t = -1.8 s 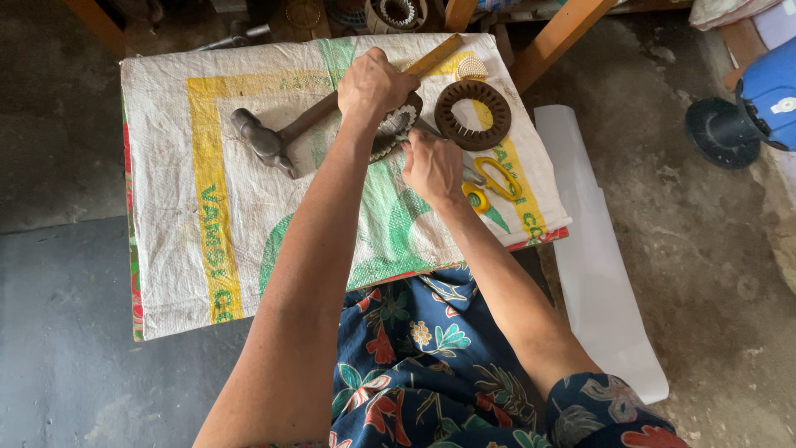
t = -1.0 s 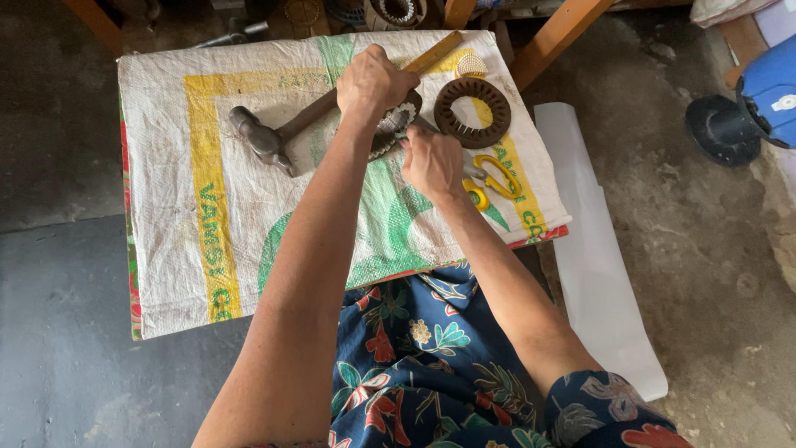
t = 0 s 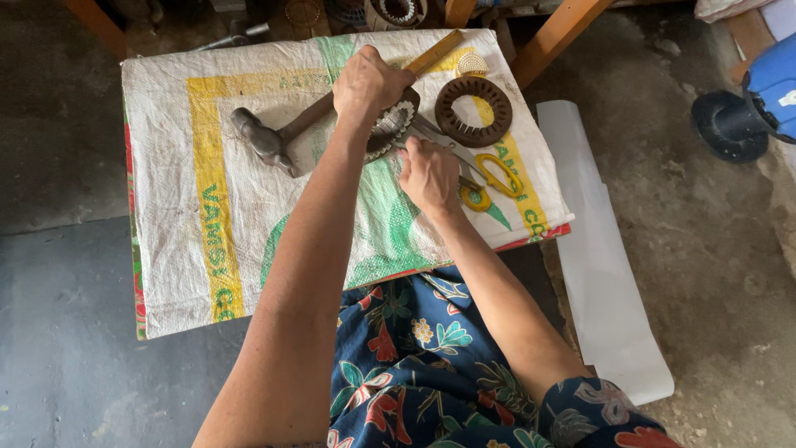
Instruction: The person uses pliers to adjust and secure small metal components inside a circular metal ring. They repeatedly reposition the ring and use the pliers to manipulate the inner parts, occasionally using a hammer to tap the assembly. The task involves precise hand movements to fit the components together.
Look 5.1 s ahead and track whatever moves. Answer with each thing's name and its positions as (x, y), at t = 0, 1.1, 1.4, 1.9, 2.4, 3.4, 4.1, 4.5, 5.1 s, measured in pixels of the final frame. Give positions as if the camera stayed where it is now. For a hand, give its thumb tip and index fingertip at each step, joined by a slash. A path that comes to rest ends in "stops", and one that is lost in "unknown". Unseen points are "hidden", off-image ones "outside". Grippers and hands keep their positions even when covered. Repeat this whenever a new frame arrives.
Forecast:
left hand: (413, 76)/(379, 80) (410, 78)/(380, 82) (408, 80)/(378, 82) (408, 78)/(375, 76) (408, 79)/(392, 88) (419, 88)/(404, 99) stops

